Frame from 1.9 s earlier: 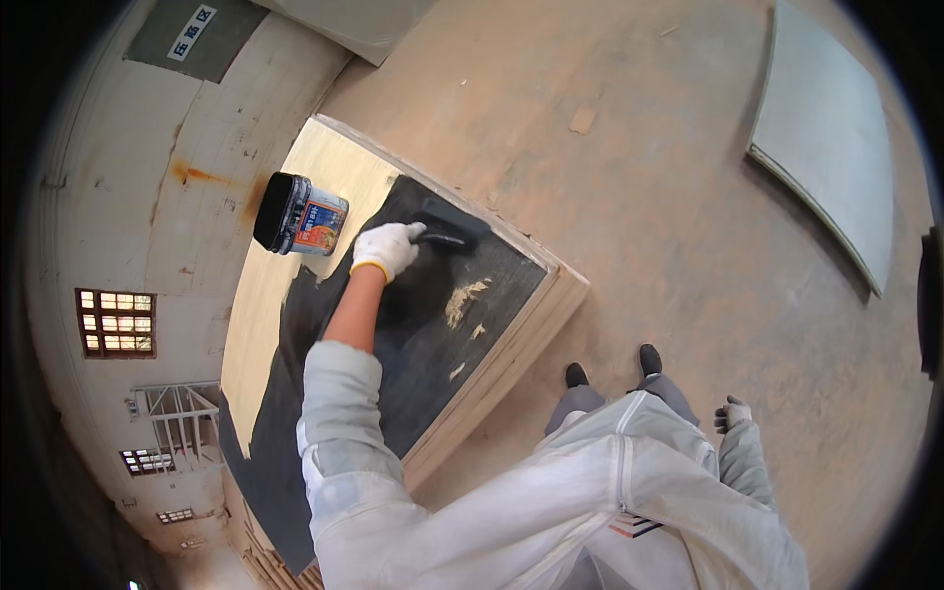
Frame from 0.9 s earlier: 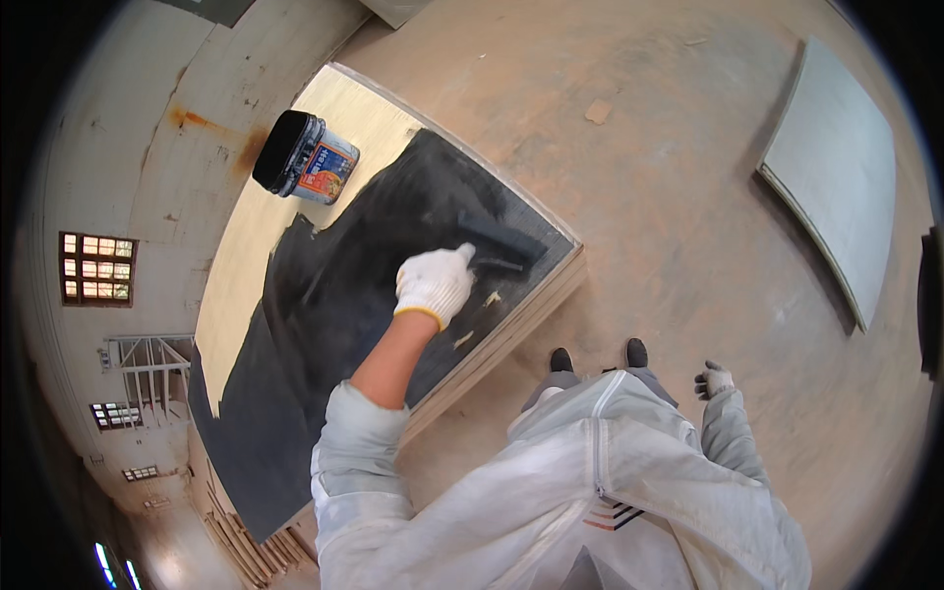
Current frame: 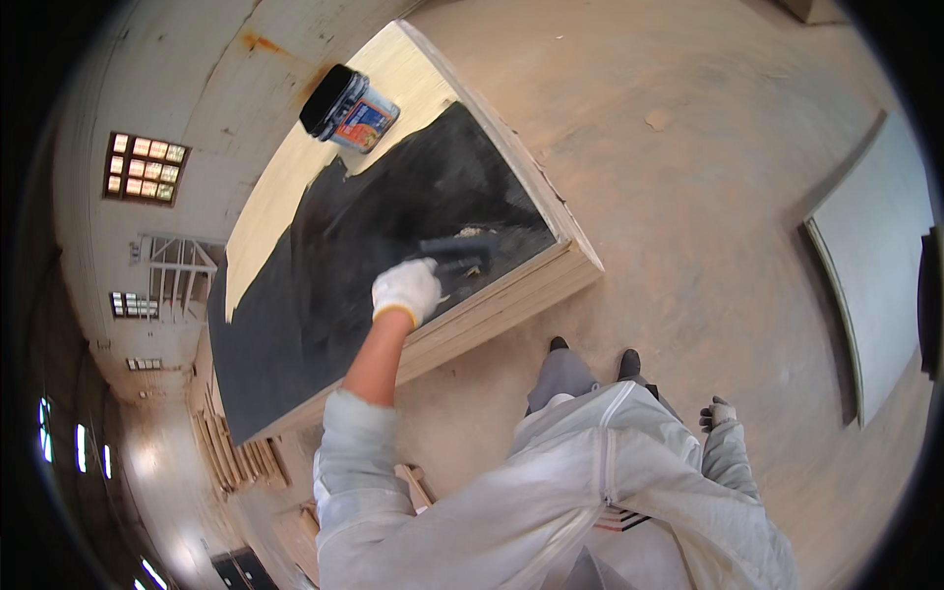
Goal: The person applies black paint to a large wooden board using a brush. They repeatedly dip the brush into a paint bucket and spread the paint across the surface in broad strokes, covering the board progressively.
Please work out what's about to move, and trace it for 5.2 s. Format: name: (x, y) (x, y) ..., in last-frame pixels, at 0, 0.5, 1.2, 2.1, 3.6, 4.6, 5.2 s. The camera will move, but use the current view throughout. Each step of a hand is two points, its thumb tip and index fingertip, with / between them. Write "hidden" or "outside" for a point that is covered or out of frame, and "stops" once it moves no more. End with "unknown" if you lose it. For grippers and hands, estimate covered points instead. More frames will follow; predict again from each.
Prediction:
wide black paint brush: (456, 260) (465, 270) (494, 250) (454, 311) (440, 175) (435, 126) (300, 72)
left hand: (433, 280)/(432, 270) (431, 282)/(433, 283) (484, 281)/(477, 288) (452, 342)/(444, 338) (447, 189)/(438, 194) (457, 103)/(446, 117) (373, 104)/(383, 122)
right hand: (710, 407)/(715, 394) (731, 364)/(733, 353) (728, 214)/(724, 207) (676, 130)/(673, 134) (614, 89)/(608, 92) (453, 95)/(459, 112) (333, 37)/(327, 60)

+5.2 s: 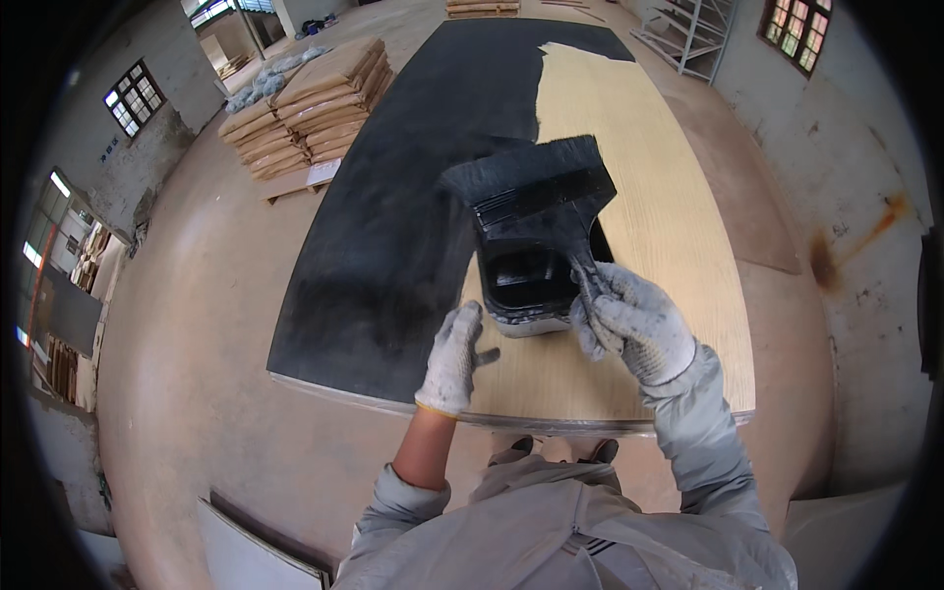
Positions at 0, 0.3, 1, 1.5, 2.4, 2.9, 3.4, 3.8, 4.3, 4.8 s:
wide black paint brush: (541, 211) (590, 208) (661, 189) (665, 181) (700, 173) (704, 172) (718, 177) (727, 176) (707, 177) (707, 174)
square paint bucket with orange and blue label: (540, 276) (540, 266) (653, 215) (676, 197) (698, 179) stops
left hand: (469, 307)/(477, 305) (482, 282)/(487, 283) (638, 234)/(638, 234) (691, 210)/(683, 217) (753, 237)/(749, 239) (779, 230)/(776, 244) (778, 222)/(789, 253) (818, 280)/(808, 294) (808, 305)/(798, 315) (823, 382)/(812, 381)
right hand: (600, 306)/(577, 270) (636, 251)/(631, 241) (693, 193)/(687, 187) (687, 185)/(685, 181) (714, 156)/(713, 158) (706, 153)/(711, 167) (729, 144)/(728, 154) (736, 145)/(735, 151) (718, 159)/(721, 165) (723, 165)/(725, 173)

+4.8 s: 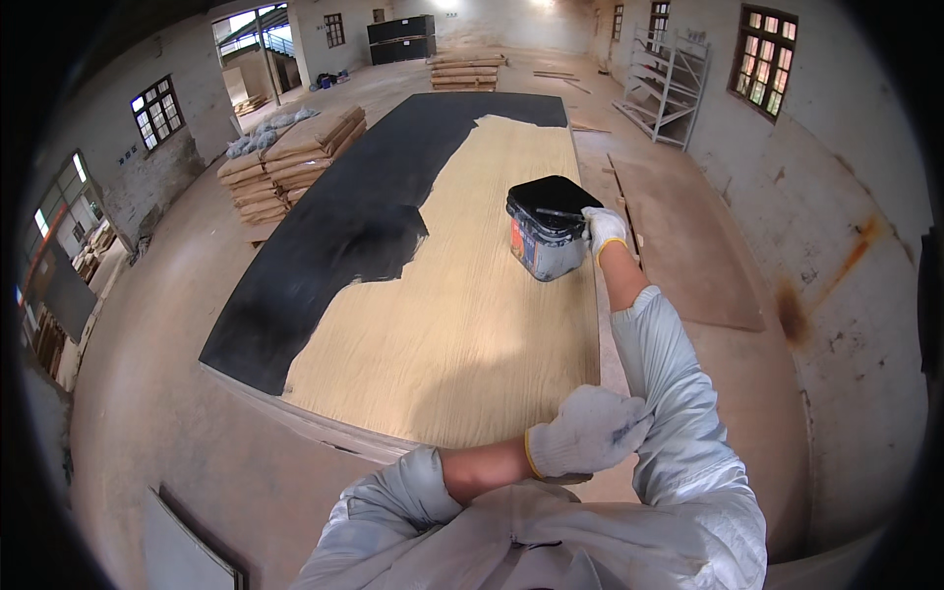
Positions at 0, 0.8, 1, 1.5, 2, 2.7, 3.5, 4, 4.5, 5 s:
wide black paint brush: (562, 217) (555, 183) (523, 255) (547, 403) (590, 407) (402, 297) (417, 290) (378, 295) (366, 334) (441, 400)
left hand: (646, 427)/(632, 425) (413, 446)/(414, 452) (379, 462)/(383, 468) (348, 447)/(351, 448) (359, 444)/(347, 417) (361, 446)/(356, 415) (332, 549)/(333, 547) (357, 569)/(359, 567) (353, 556)/(356, 554) (343, 539)/(347, 539)
right hand: (582, 205)/(583, 213) (599, 193)/(600, 195) (583, 268)/(586, 271) (586, 448)/(593, 425) (629, 430)/(621, 411) (422, 298)/(418, 289) (440, 298)/(441, 287) (395, 298)/(392, 287) (383, 342)/(382, 333) (459, 428)/(463, 413)

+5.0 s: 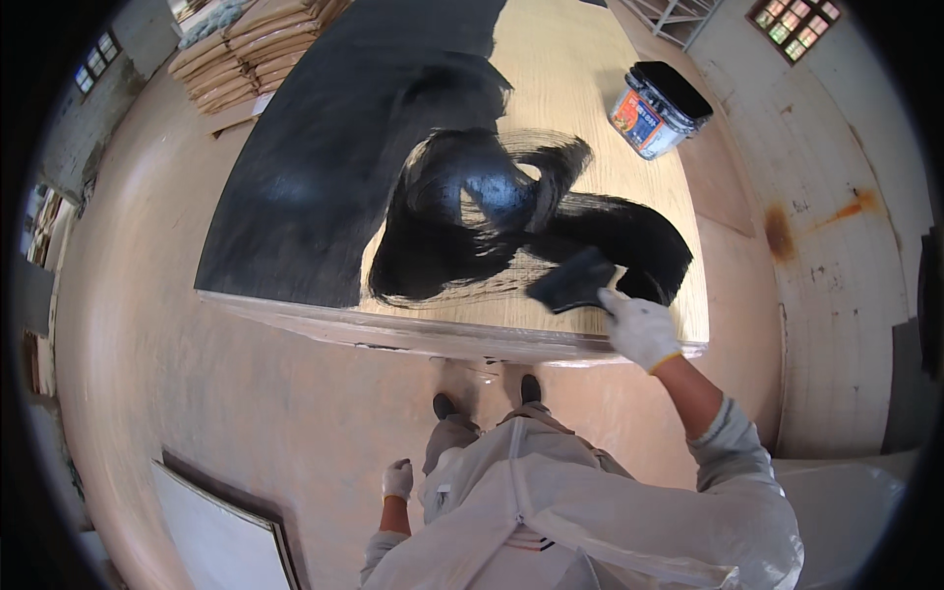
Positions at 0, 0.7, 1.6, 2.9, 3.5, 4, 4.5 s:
wide black paint brush: (578, 282) (602, 290) (673, 300) (593, 224) (561, 159) (614, 189) (659, 208)
left hand: (407, 462)/(408, 460) (388, 399)/(391, 398) (378, 428)/(382, 426) (409, 440)/(413, 437) (412, 444)/(413, 441) (451, 497)/(452, 497) (432, 475)/(435, 474)
right hand: (610, 312)/(603, 295) (601, 320)/(605, 315) (693, 327)/(690, 317) (639, 256)/(623, 238) (592, 176)/(582, 173) (633, 206)/(626, 206) (676, 230)/(672, 222)

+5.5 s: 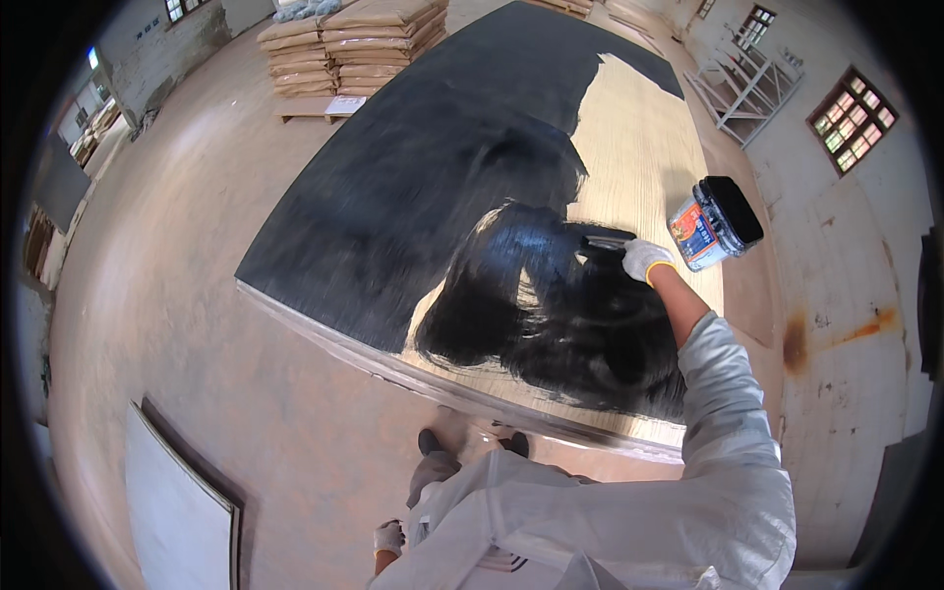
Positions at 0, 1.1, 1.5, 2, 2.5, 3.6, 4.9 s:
wide black paint brush: (605, 242) (477, 249) (464, 273) (432, 318) (488, 318) (424, 338) (508, 366)
left hand: (395, 521)/(401, 523) (403, 526)/(406, 524) (416, 532)/(419, 530) (419, 532)/(421, 530) (417, 525)/(418, 520) (433, 548)/(435, 546) (527, 586)/(522, 582)
right hand: (615, 257)/(613, 253) (517, 251)/(500, 234) (510, 265)/(489, 247) (480, 305)/(464, 296) (540, 304)/(515, 296) (446, 295)/(433, 320) (531, 319)/(506, 340)

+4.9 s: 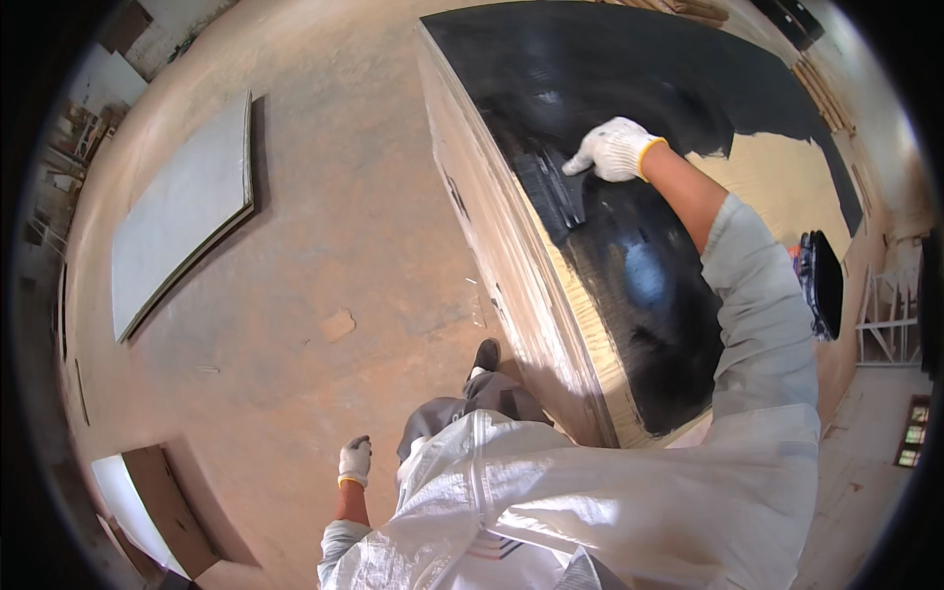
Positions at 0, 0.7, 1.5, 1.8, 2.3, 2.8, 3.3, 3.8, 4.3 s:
wide black paint brush: (558, 189) (620, 314) (589, 261) (636, 368) (625, 315) (652, 390) (637, 399) (655, 398) (677, 312)
left hand: (369, 438)/(371, 433) (433, 521)/(434, 519) (435, 507)/(437, 502) (423, 493)/(425, 487) (419, 503)/(422, 499) (412, 496)/(414, 491) (422, 497)/(424, 492) (430, 504)/(433, 499) (463, 514)/(464, 508)
right hand: (606, 167)/(574, 170) (669, 292)/(636, 294) (638, 239)/(605, 245) (687, 353)/(654, 359) (679, 304)/(647, 307) (699, 384)/(669, 385) (688, 394)/(656, 395) (706, 394)/(678, 393) (716, 305)/(695, 283)

